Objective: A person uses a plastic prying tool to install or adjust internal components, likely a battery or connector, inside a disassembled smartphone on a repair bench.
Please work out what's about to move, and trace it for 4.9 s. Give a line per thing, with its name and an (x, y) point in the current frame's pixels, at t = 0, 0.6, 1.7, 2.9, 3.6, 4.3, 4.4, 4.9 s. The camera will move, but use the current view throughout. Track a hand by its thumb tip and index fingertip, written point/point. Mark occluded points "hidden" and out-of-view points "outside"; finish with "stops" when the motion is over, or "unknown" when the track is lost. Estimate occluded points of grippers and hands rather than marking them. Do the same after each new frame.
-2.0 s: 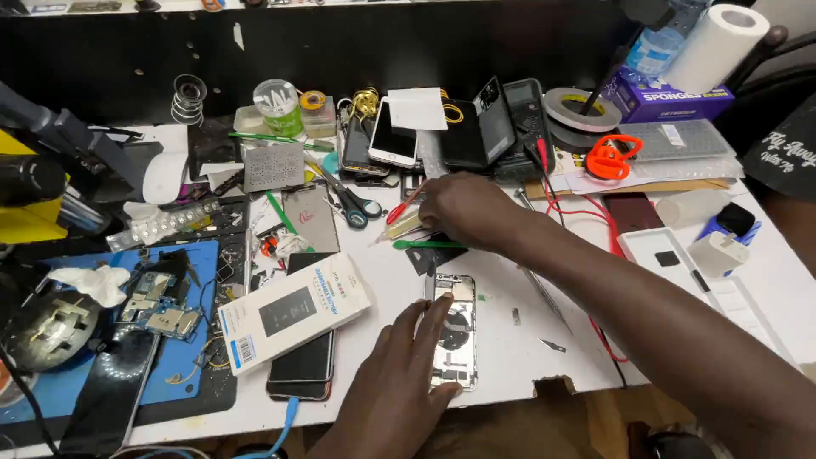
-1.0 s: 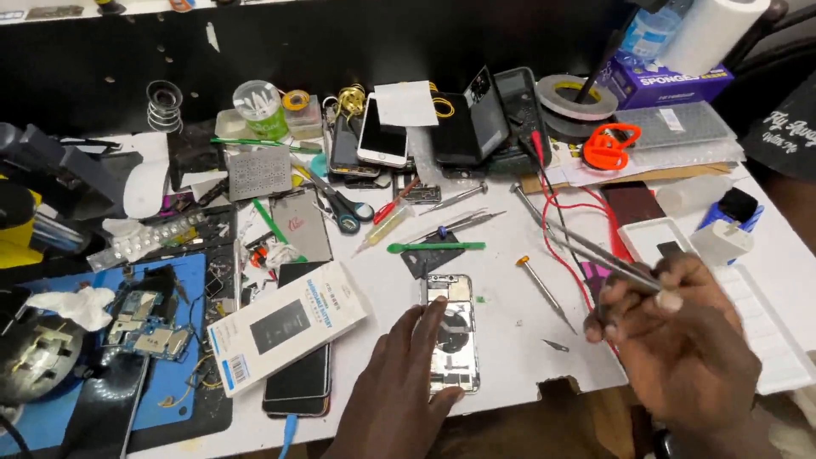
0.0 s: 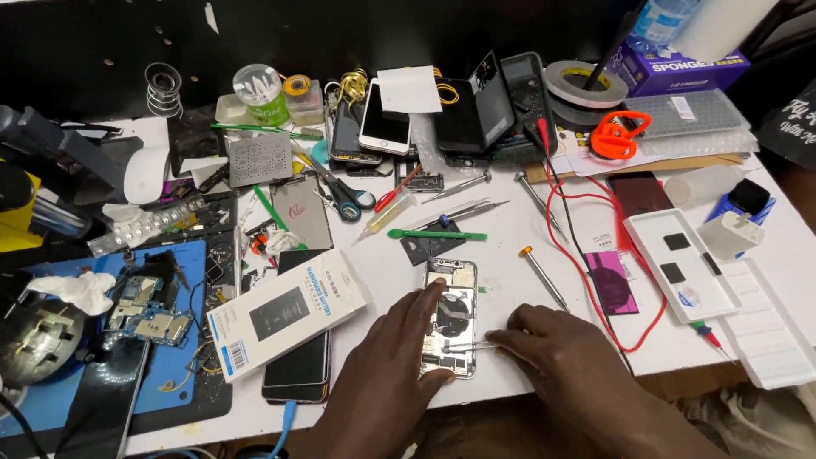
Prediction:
right hand: (505, 348)/(489, 338) (497, 355)/(495, 339) (489, 363)/(494, 355) (515, 361)/(493, 352) (488, 351)/(483, 333) (506, 353)/(495, 347) (482, 360)/(496, 349) (501, 361)/(494, 353)

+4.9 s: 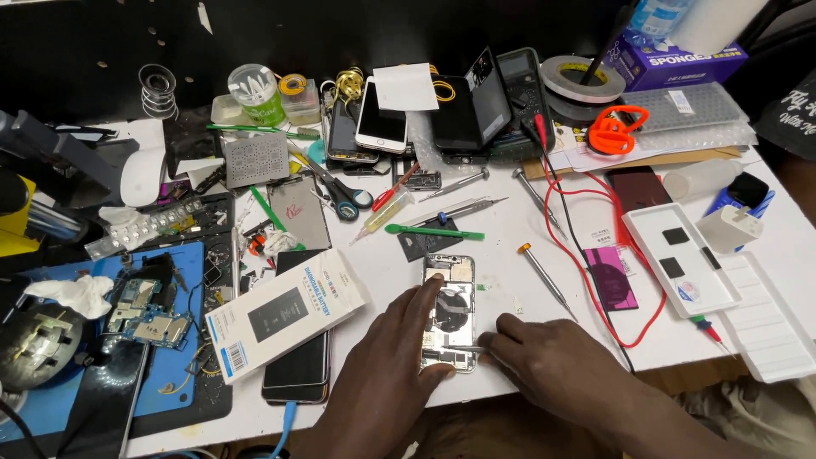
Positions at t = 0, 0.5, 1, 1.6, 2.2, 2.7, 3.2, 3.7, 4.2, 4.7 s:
metal tweezers: (471, 349) (472, 343) (469, 343) (469, 342) (468, 343) (468, 342) (468, 340) (468, 341) (469, 342) (496, 336)
right hand: (501, 358)/(493, 350) (508, 347)/(493, 341) (521, 349)/(498, 344) (494, 350)/(493, 343) (509, 343)/(488, 340) (508, 351)/(486, 334) (510, 349)/(481, 330) (505, 338)/(482, 334) (504, 346)/(486, 339) (512, 340)/(498, 341)

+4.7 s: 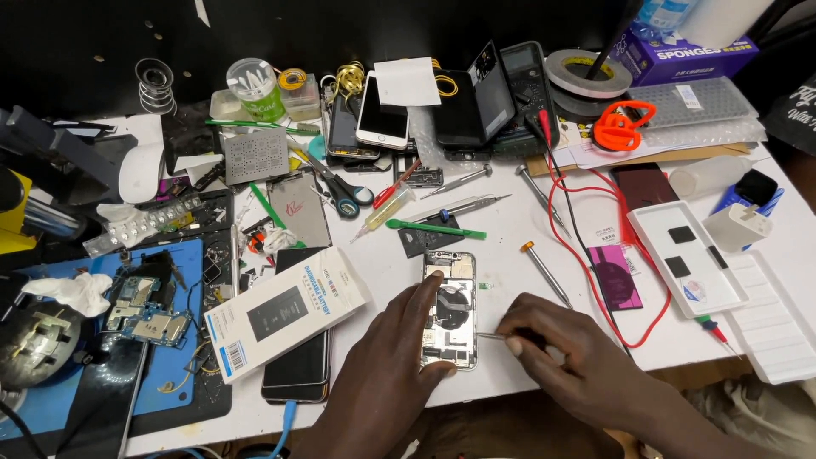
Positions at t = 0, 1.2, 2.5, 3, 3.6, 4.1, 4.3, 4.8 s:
right hand: (514, 341)/(499, 341) (521, 412)/(498, 408) (504, 333)/(488, 332) (544, 351)/(494, 323) (538, 368)/(509, 346) (519, 366)/(503, 340) (513, 359)/(502, 341) (513, 348)/(501, 341)

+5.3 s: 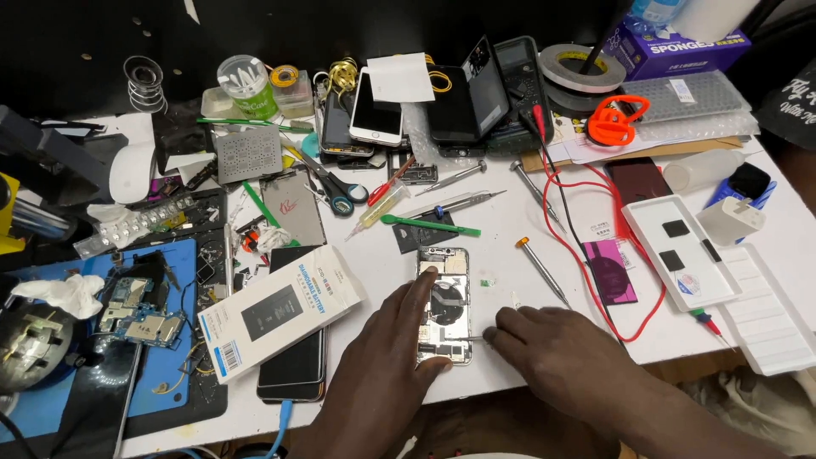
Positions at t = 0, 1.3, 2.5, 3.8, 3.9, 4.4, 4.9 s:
metal tweezers: (474, 338) (476, 337) (477, 336) (480, 337) (478, 342) (484, 286) (478, 285)
right hand: (518, 347)/(494, 338) (496, 346)/(492, 330) (526, 342)/(502, 335) (537, 359)/(495, 328) (526, 355)/(507, 342) (523, 304)/(505, 286) (520, 310)/(505, 301)

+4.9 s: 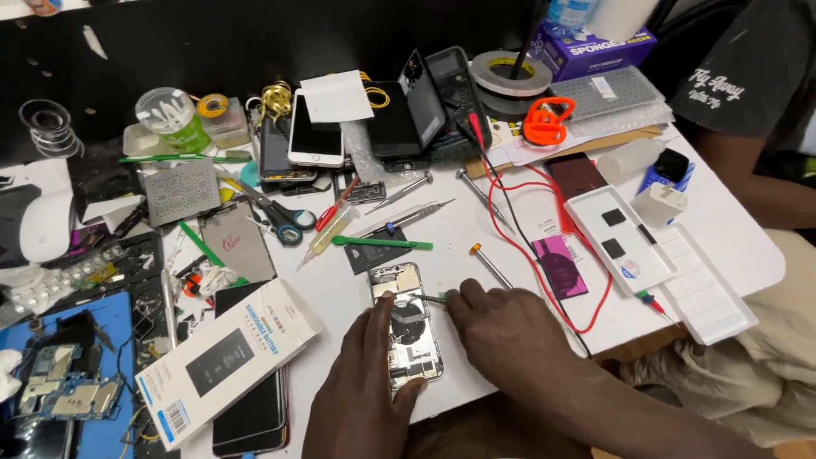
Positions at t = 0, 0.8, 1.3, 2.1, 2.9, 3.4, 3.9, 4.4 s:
metal tweezers: (436, 300) (429, 323) (425, 318) (423, 312) (427, 346) (487, 337) (490, 359) (459, 338)
opened smartphone with exposed internals: (407, 324) (407, 324) (407, 324) (407, 324) (393, 330) (453, 316) (452, 352) (444, 360)
left hand: (422, 387)/(387, 295) (428, 376)/(384, 299) (422, 378)/(377, 300) (428, 375)/(380, 298) (395, 354)/(362, 310) (396, 352)/(452, 301) (423, 364)/(427, 362) (417, 383)/(400, 382)
right hand: (480, 320)/(464, 312) (447, 351)/(448, 359) (456, 363)/(443, 345) (453, 344)/(451, 340) (423, 366)/(431, 342) (486, 349)/(482, 337) (488, 370)/(480, 368) (475, 352)/(468, 338)

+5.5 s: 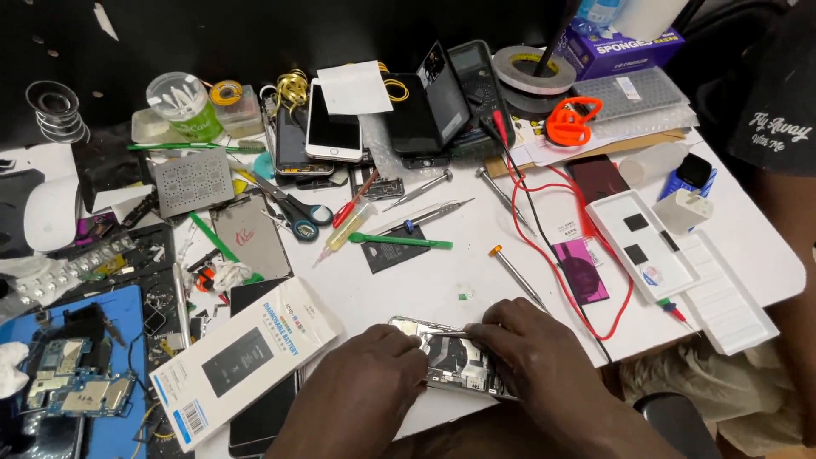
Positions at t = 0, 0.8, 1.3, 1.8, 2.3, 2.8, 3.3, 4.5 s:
right hand: (483, 353)/(464, 331) (483, 344)/(472, 328) (479, 341)/(469, 329) (478, 340)/(466, 329) (485, 343)/(463, 328) (484, 347)/(468, 336) (482, 351)/(464, 333) (468, 341)/(498, 346)

